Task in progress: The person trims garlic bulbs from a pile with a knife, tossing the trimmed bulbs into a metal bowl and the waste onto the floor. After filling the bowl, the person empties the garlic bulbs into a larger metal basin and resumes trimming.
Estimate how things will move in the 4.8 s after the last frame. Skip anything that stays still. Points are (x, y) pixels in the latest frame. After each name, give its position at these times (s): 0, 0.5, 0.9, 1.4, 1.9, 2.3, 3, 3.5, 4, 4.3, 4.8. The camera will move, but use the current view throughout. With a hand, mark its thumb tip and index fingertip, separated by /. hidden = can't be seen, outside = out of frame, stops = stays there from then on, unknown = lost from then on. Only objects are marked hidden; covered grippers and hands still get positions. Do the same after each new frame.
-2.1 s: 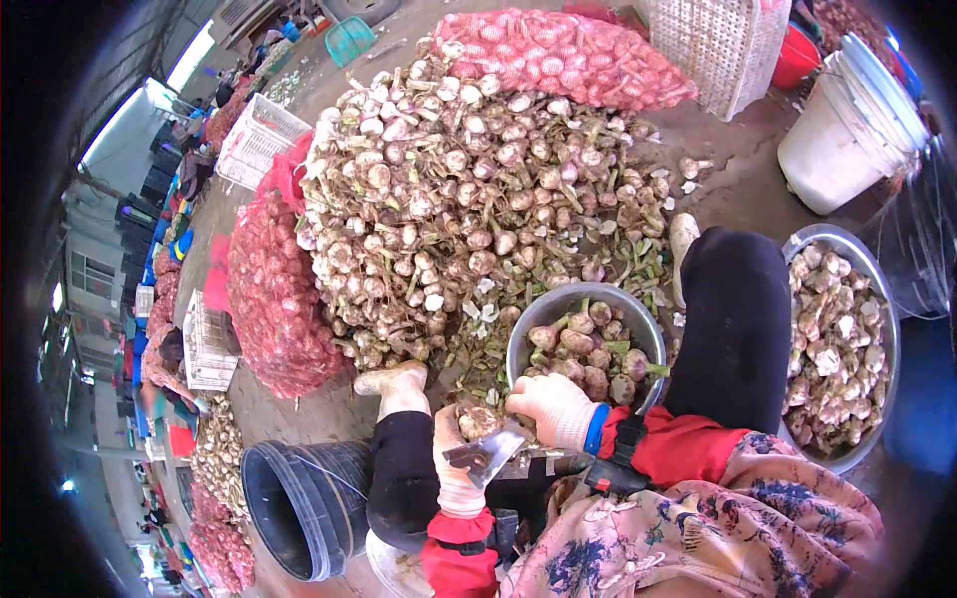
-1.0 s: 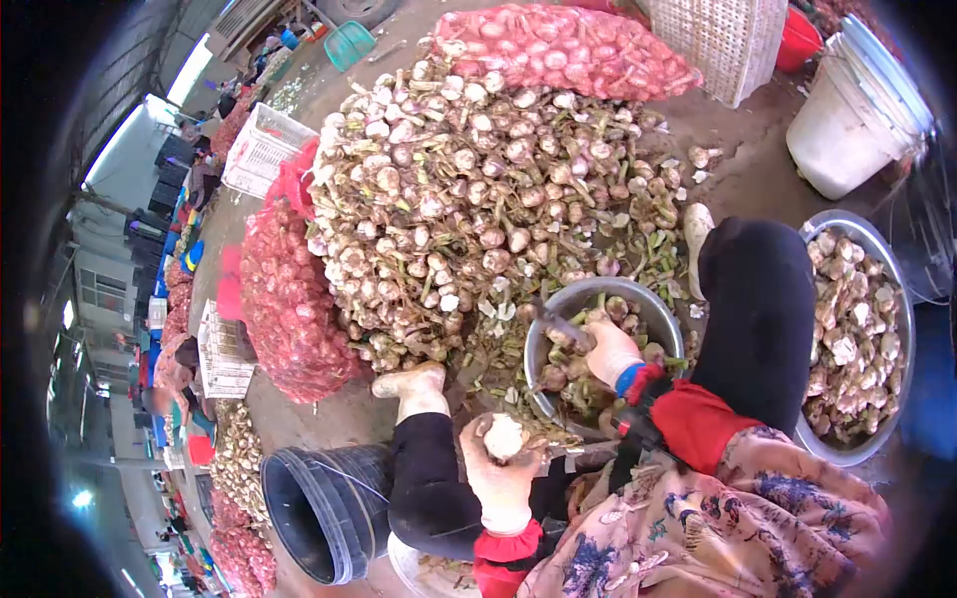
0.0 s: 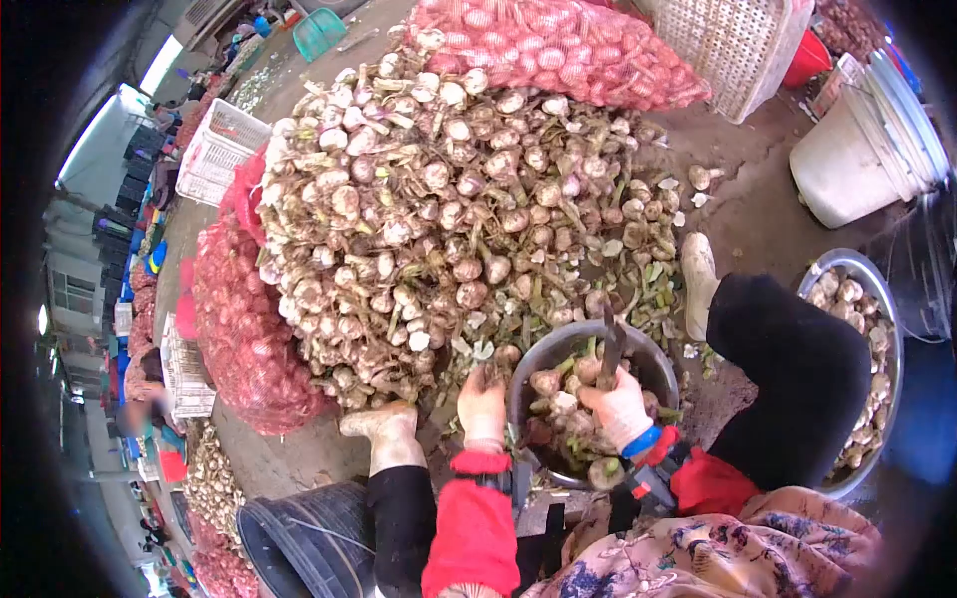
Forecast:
trimming knife: (610, 350) (583, 362) (509, 512) (562, 407) (563, 414) (641, 339) (607, 359) (517, 522) (555, 448) (561, 429) (563, 452)
garlic bulb: hidden (477, 353) (502, 490) (474, 532) (500, 506) hidden hidden hidden hidden hidden hidden
pinkish garlic bulb: hidden hidden hidden hidden hidden hidden (515, 375) (503, 486) (505, 508) (520, 500) (505, 461)
left hand: (505, 378)/(492, 371) (491, 366)/(465, 338) (475, 486)/(496, 475) (514, 532)/(450, 514) (521, 515)/(510, 492) (558, 336)/(538, 331) (519, 375)/(528, 383) (517, 500)/(505, 483) (551, 526)/(503, 502) (562, 513)/(517, 493) (536, 480)/(527, 463)
right hand: (579, 390)/(584, 372) (562, 408)/(564, 390) (557, 486)/(544, 478) (576, 428)/(570, 411) (572, 432)/(562, 408) (606, 381)/(610, 364) (587, 408)/(588, 394) (572, 495)/(553, 484) (577, 452)/(570, 441) (592, 441)/(587, 429) (587, 451)/(584, 439)

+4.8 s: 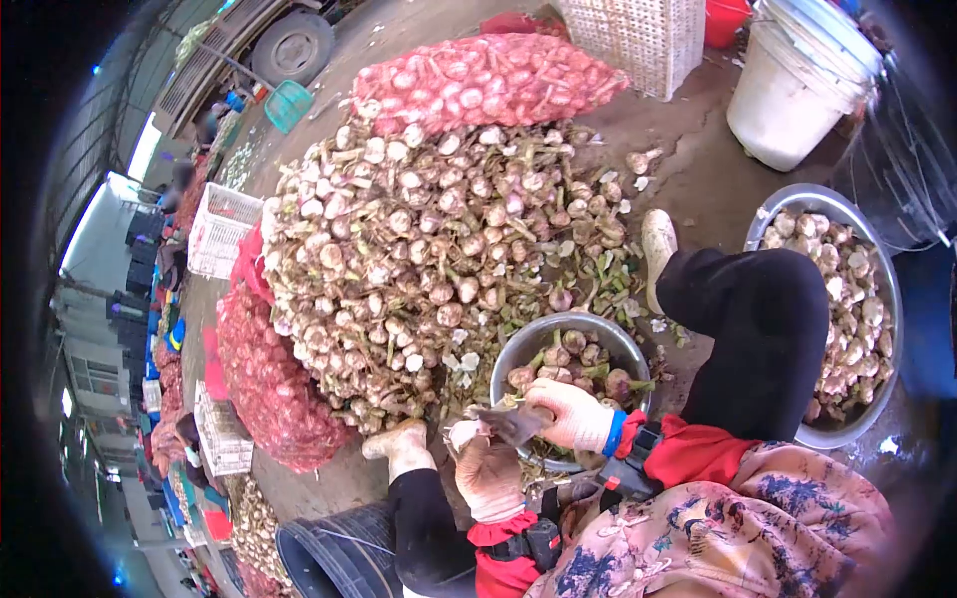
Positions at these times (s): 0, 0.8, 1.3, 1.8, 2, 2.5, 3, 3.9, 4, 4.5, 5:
trimming knife: (513, 422) (631, 296) (552, 383) (517, 476) (563, 380) (513, 465) (511, 473) (546, 411) (585, 382) (649, 304) (652, 299)
pinkish garlic bulb: (467, 435) (528, 364) (556, 331) stops
garlic bulb: hidden (551, 281) (521, 412) (506, 454) (538, 476) (505, 451) (501, 453) (508, 415) (515, 409) hidden hidden
left hand: (481, 441)/(474, 429) (562, 288)/(555, 283) (547, 429)/(517, 391) (510, 456)/(501, 439) (567, 484)/(529, 452) (540, 466)/(502, 439) (500, 451)/(492, 438) (508, 430)/(515, 414) (514, 421)/(518, 410) (590, 295)/(583, 291) (589, 279)/(583, 270)
right hand: (535, 420)/(529, 409) (593, 326)/(597, 315) (542, 410)/(530, 386) (558, 447)/(538, 438) (587, 393)/(577, 383) (554, 440)/(544, 433) (557, 449)/(542, 441) (569, 406)/(557, 390) (583, 391)/(579, 375) (610, 326)/(615, 321) (610, 310)/(613, 302)

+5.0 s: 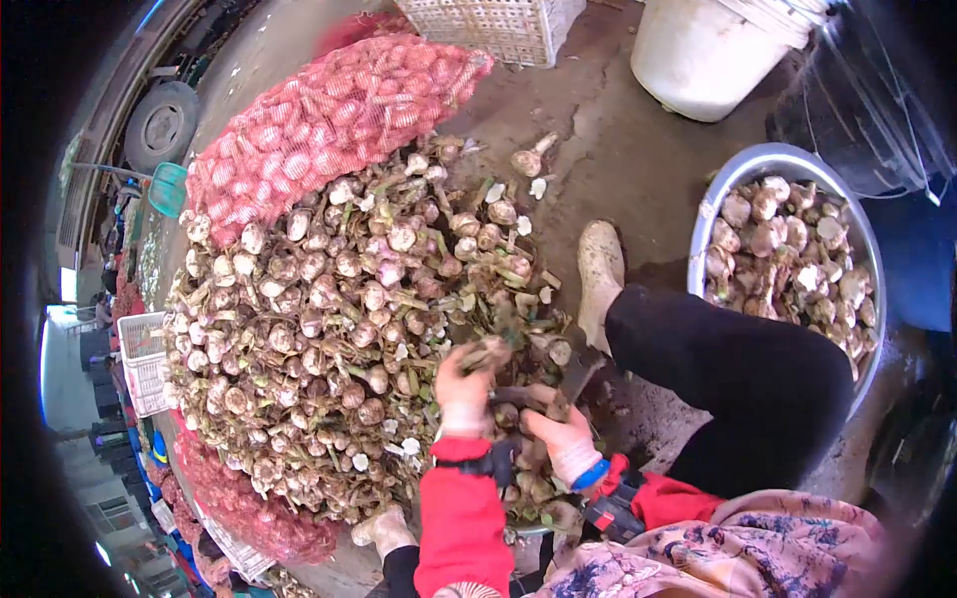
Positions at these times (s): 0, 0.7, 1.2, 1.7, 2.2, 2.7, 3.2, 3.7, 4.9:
trimming knife: (576, 380) (496, 579) (505, 581) (532, 456) (514, 477) (502, 426) (503, 420) (469, 577) (512, 467)
garlic bulb: (486, 356) (488, 576) (489, 569) (461, 593) (429, 585) hidden hidden hidden hidden
garlic bulb: hidden hidden hidden hidden hidden hidden (392, 409) (446, 571) (474, 532)
left hand: (495, 367)/(486, 354) (508, 577)/(486, 560) (479, 574)/(474, 558) (486, 583)/(433, 580) (430, 591)/(426, 566) (419, 438)/(401, 428) (402, 408)/(375, 404) (420, 571)/(432, 558) (479, 540)/(453, 523)
right hand: (526, 416)/(529, 394) (523, 577)/(488, 568) (540, 551)/(523, 547) (534, 469)/(530, 452) (515, 495)/(506, 477) (499, 474)/(503, 455) (495, 470)/(495, 459) (502, 551)/(490, 546) (508, 487)/(509, 464)

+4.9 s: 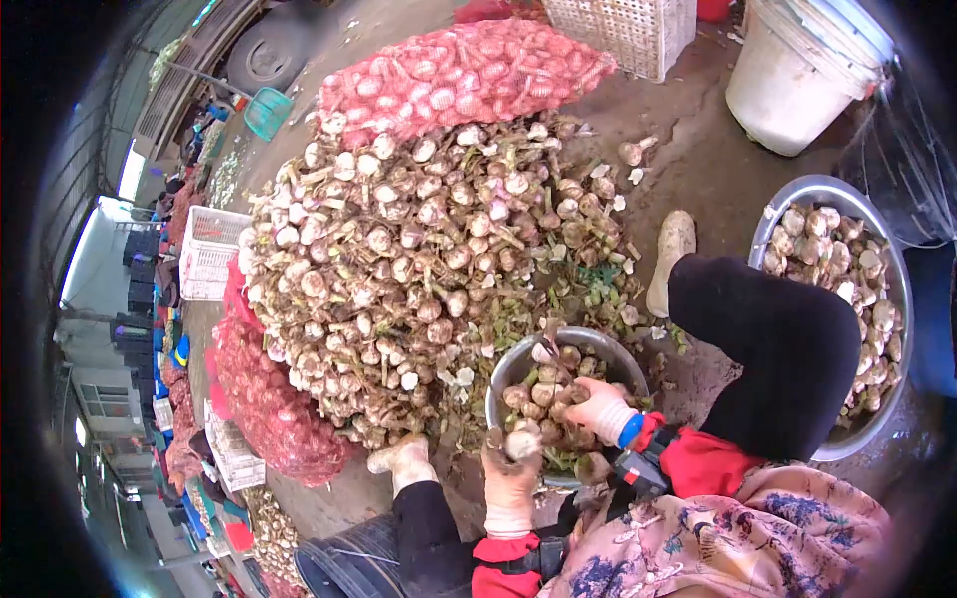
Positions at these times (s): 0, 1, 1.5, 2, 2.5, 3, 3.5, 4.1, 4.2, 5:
trimming knife: (570, 395) (556, 360) (516, 483) (549, 429) (582, 383) (574, 341) (586, 334) (513, 495) (522, 495) (544, 437)
garlic bulb: hidden (465, 340) (508, 461) (466, 471) (494, 439) hidden hidden hidden hidden hidden
garlic bulb: hidden hidden hidden hidden hidden hidden (504, 366) (503, 474) (509, 477) (460, 455)
left hand: (526, 449)/(503, 430) (481, 361)/(465, 332) (523, 471)/(507, 451) (492, 470)/(470, 449) (499, 441)/(496, 414) (495, 301)/(486, 299) (514, 421)/(501, 396) (508, 480)/(493, 459) (530, 486)/(501, 461) (460, 465)/(470, 441)
right hand: (563, 411)/(567, 394) (547, 400)/(546, 381) (555, 461)/(543, 448) (560, 441)/(551, 424) (576, 408)/(576, 386) (554, 385)/(557, 375) (542, 381)/(537, 357) (560, 475)/(548, 466) (563, 472)/(549, 463) (549, 451)/(541, 433)

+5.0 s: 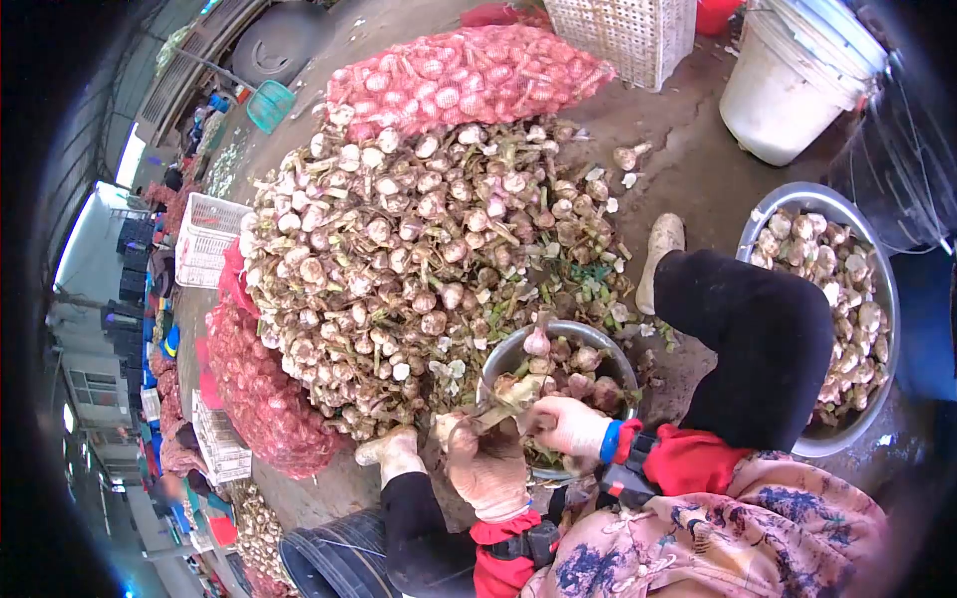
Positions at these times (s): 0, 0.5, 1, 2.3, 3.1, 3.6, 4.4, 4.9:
trimming knife: (535, 423) (568, 336) (580, 326) (529, 420) (562, 348) (563, 338) (551, 386) (516, 423)
garlic bulb: hidden hidden (457, 287) (449, 453) hidden hidden hidden hidden
garlic bulb: hidden hidden hidden (461, 324) (461, 324) (445, 319) (511, 481) (458, 439)
left hand: (454, 440)/(464, 418) (474, 338)/(455, 319) (458, 295)/(453, 284) (470, 455)/(450, 438) (436, 327)/(460, 332) (460, 325)/(436, 305) (550, 493)/(497, 453) (466, 448)/(461, 425)
right hand: (540, 436)/(532, 419) (552, 371)/(555, 360) (562, 353)/(568, 344) (544, 433)/(535, 424) (551, 384)/(557, 364) (552, 375)/(556, 359) (580, 408)/(572, 392) (530, 436)/(520, 418)

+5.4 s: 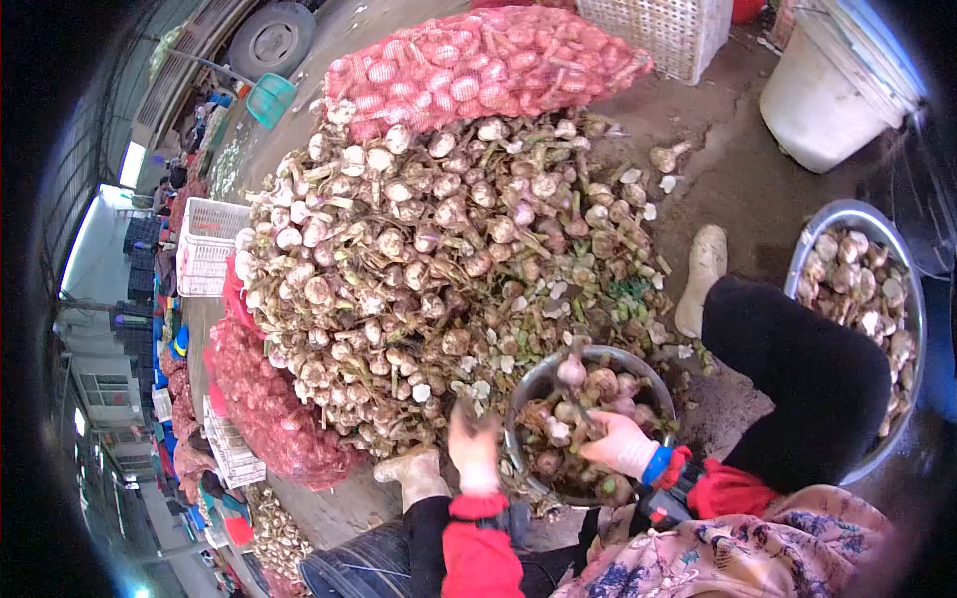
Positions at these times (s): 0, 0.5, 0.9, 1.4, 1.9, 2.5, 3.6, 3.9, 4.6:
trimming knife: (579, 416) (575, 376) (596, 403) (539, 534) (546, 485) (552, 493) (608, 407) hidden hidden
small metal bowl: (591, 426) (591, 426) (591, 426) (591, 426) (591, 426) (591, 426) (591, 426) (594, 424) (567, 408)
garlic bulb: (456, 342) (473, 340) (530, 460) (533, 510) (520, 537) (523, 534) (434, 488) hidden hidden
left hand: (494, 422)/(464, 400) (484, 350)/(466, 329) (567, 484)/(515, 436) (554, 525)/(519, 492) (556, 542)/(487, 523) (554, 529)/(497, 525) (470, 489)/(449, 458) (558, 417)/(529, 381) (495, 459)/(495, 451)
right hand: (577, 451)/(572, 427) (566, 425)/(564, 411) (561, 476)/(549, 448) (589, 511)/(575, 501) (588, 477)/(578, 471) (586, 489)/(572, 482) (602, 455)/(595, 437) (667, 387)/(671, 367) (650, 386)/(648, 377)

